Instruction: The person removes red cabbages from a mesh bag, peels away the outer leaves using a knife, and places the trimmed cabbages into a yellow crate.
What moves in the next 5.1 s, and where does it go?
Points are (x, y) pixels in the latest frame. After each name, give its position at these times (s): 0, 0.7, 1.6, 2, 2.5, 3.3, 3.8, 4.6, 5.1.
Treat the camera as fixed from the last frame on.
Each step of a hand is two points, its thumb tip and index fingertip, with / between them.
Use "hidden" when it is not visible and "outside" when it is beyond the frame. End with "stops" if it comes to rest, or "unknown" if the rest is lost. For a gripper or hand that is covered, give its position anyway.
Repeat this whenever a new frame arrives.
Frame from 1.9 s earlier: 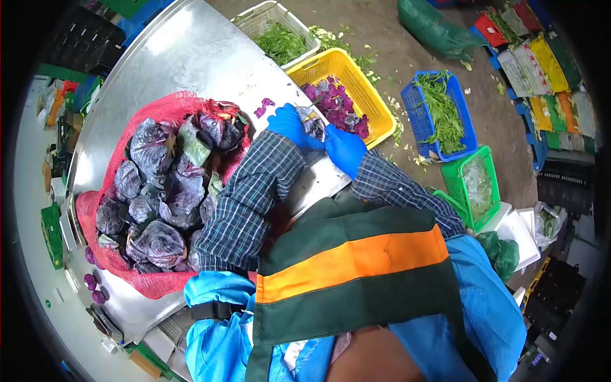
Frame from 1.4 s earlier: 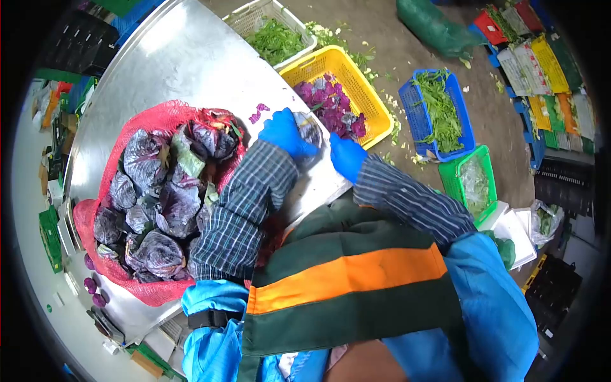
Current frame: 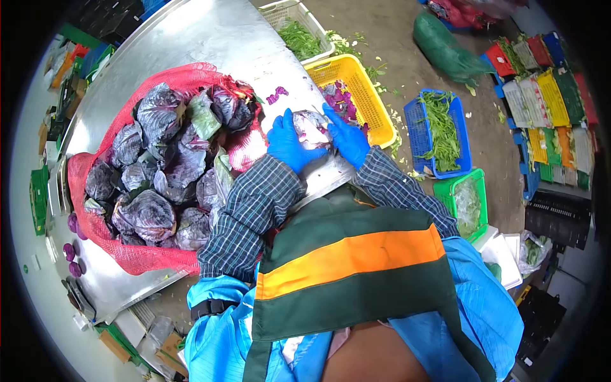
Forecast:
red cabbage: (309, 131) (309, 129) (313, 142) (305, 135) (312, 128) (317, 132) (321, 127) (327, 123) (331, 129)
small knife: (323, 105) (319, 107) (332, 86) (328, 120) (320, 101) (322, 119) (330, 111) (336, 104) (335, 107)
left hand: (323, 152)/(284, 110) (321, 146)/(288, 109) (296, 165)/(308, 115) (311, 147)/(283, 110) (327, 141)/(298, 100) (330, 141)/(295, 99) (336, 137)/(304, 97) (341, 133)/(312, 96) (327, 154)/(316, 102)
right hand: (332, 124)/(331, 106) (322, 125)/(321, 104) (335, 105)/(340, 90) (323, 133)/(329, 116) (325, 120)/(327, 105) (337, 139)/(333, 115) (339, 131)/(335, 108) (343, 119)/(339, 100) (352, 124)/(353, 121)

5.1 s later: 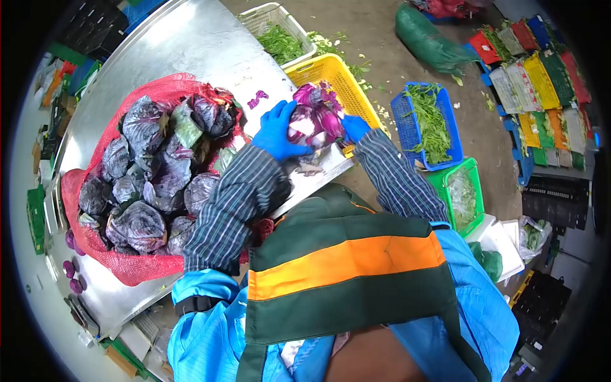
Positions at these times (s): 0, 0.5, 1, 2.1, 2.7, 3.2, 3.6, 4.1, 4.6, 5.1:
red cabbage: (310, 127) (292, 129) (307, 126) (295, 120) (304, 111) (314, 107) (317, 105) (290, 126) (289, 118) (293, 110)
small knife: (314, 105) (313, 107) (313, 110) (310, 100) (313, 113) (323, 92) (325, 91) (332, 139) (298, 117) (299, 97)
left hand: (308, 153)/(293, 102) (282, 141)/(265, 116) (318, 134)/(291, 100) (306, 140)/(285, 110) (322, 130)/(288, 95) (327, 128)/(299, 83) (330, 124)/(304, 79) (300, 153)/(271, 111) (315, 137)/(270, 106) (316, 118)/(272, 96)
right hand: (334, 121)/(336, 119) (300, 120)/(302, 98) (328, 127)/(322, 102) (309, 117)/(311, 102) (334, 134)/(328, 108) (334, 113)/(329, 94) (339, 111)/(333, 95) (336, 124)/(334, 135) (315, 134)/(308, 111) (311, 107)/(305, 93)

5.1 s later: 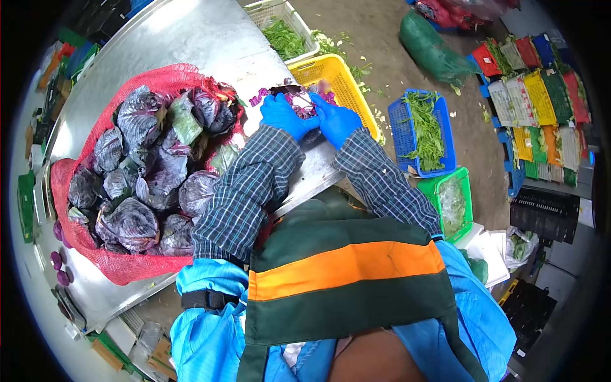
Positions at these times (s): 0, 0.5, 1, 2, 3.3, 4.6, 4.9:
red cabbage: (299, 113) (291, 134) (298, 138) (308, 138) (294, 148) (293, 142) (292, 140)
small knife: (305, 99) (328, 112) hidden hidden (313, 129) (334, 96) (330, 105)
left hand: (322, 123)/(278, 96) (306, 150)/(274, 116) (311, 154)/(285, 114) (311, 161)/(291, 122) (301, 150)/(279, 124) (294, 138)/(274, 121) (297, 133)/(272, 123)
right hand: (317, 111)/(312, 96) (348, 126)/(343, 111) (309, 141)/(305, 110) (311, 125)/(303, 106) (308, 139)/(312, 145) (320, 104)/(324, 99) (302, 149)/(306, 121)

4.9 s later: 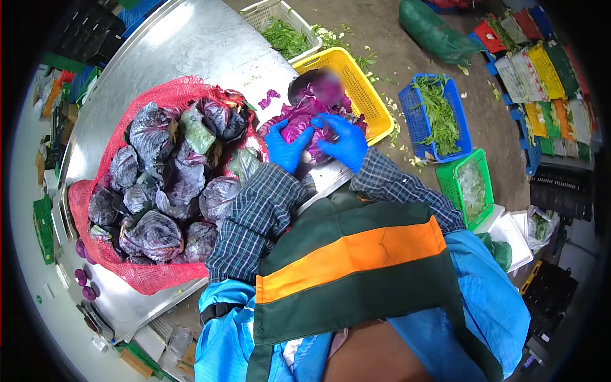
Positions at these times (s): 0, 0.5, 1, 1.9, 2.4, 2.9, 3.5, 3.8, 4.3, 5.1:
red cabbage: (305, 138) (309, 143) (311, 147) (317, 133) (321, 144) (329, 145) (326, 157) (327, 155) (318, 163) (318, 161)
small knife: (339, 100) (335, 118) (354, 113) (353, 119) (352, 123) (341, 131) (328, 134) (319, 118) (351, 115) (336, 133)
loose purple cabbage leaves: (313, 95) (313, 95) (327, 116) (312, 102) (311, 107) stops
left hand: (309, 132)/(283, 124) (318, 139)/(285, 128) (320, 153)/(287, 129) (332, 137)/(299, 116) (338, 156)/(307, 127) (343, 159)/(317, 125) (339, 174)/(319, 137) (340, 170)/(321, 132) (328, 183)/(306, 148) (332, 180)/(304, 141)
right hand: (315, 147)/(316, 119) (328, 146)/(333, 123) (347, 136)/(346, 125) (325, 119)/(330, 106) (339, 139)/(350, 119) (346, 151)/(352, 148) (332, 147)/(327, 131) (327, 135)/(328, 126) (342, 127)/(345, 116) (328, 152)/(332, 140)

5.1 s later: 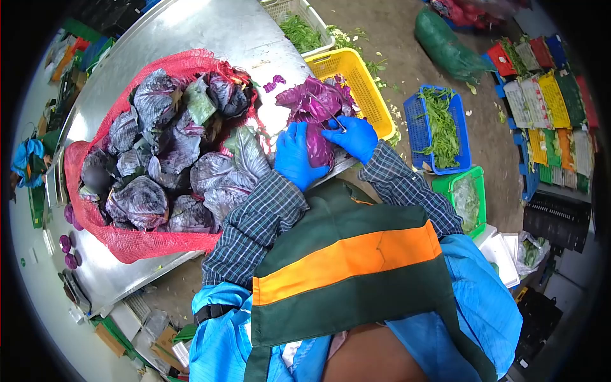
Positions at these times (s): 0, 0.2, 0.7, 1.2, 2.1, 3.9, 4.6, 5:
red cabbage: (314, 146) (315, 145) (310, 149) (315, 148) (295, 125) (220, 190) (130, 273) (100, 257)
small knife: (335, 121) (327, 124) (346, 131) (331, 131) hidden (341, 74) (279, 95) (294, 134)
left hand: (326, 167)/(302, 124) (327, 168)/(305, 123) (323, 170)/(298, 124) (324, 170)/(303, 122) (314, 140)/(280, 109) (183, 204)/(196, 186) (120, 293)/(121, 274) (102, 246)/(93, 244)
right hand: (325, 138)/(331, 128) (319, 136)/(322, 128) (330, 146)/(344, 122) (326, 157)/(335, 137) (331, 144)/(322, 119) (329, 98)/(326, 82) (266, 118)/(264, 106) (272, 147)/(283, 131)

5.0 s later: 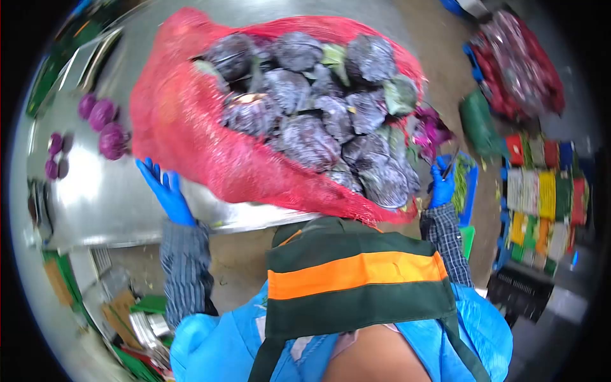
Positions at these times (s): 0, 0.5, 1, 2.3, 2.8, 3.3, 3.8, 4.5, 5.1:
small knife: (450, 166) (416, 189) (431, 142) (414, 177) stops
red mesh bag of cabbages: (282, 119) (280, 116) (285, 100) stops
left hand: (170, 173)/(143, 164) (262, 197)/(226, 163) (296, 173)/(269, 147) (376, 241)/(377, 230) (376, 246)/(372, 241) (387, 245)/(380, 243) (385, 245)/(375, 243) (380, 254)/(381, 243) (369, 261)/(367, 250)
right hand: (433, 167)/(439, 159) (400, 189)/(401, 186) (417, 142)/(417, 140) (380, 242)/(373, 224) (387, 246)/(375, 226) (387, 243)/(375, 225) (390, 248)/(376, 225) (385, 245)/(373, 225) (388, 258)/(376, 245)

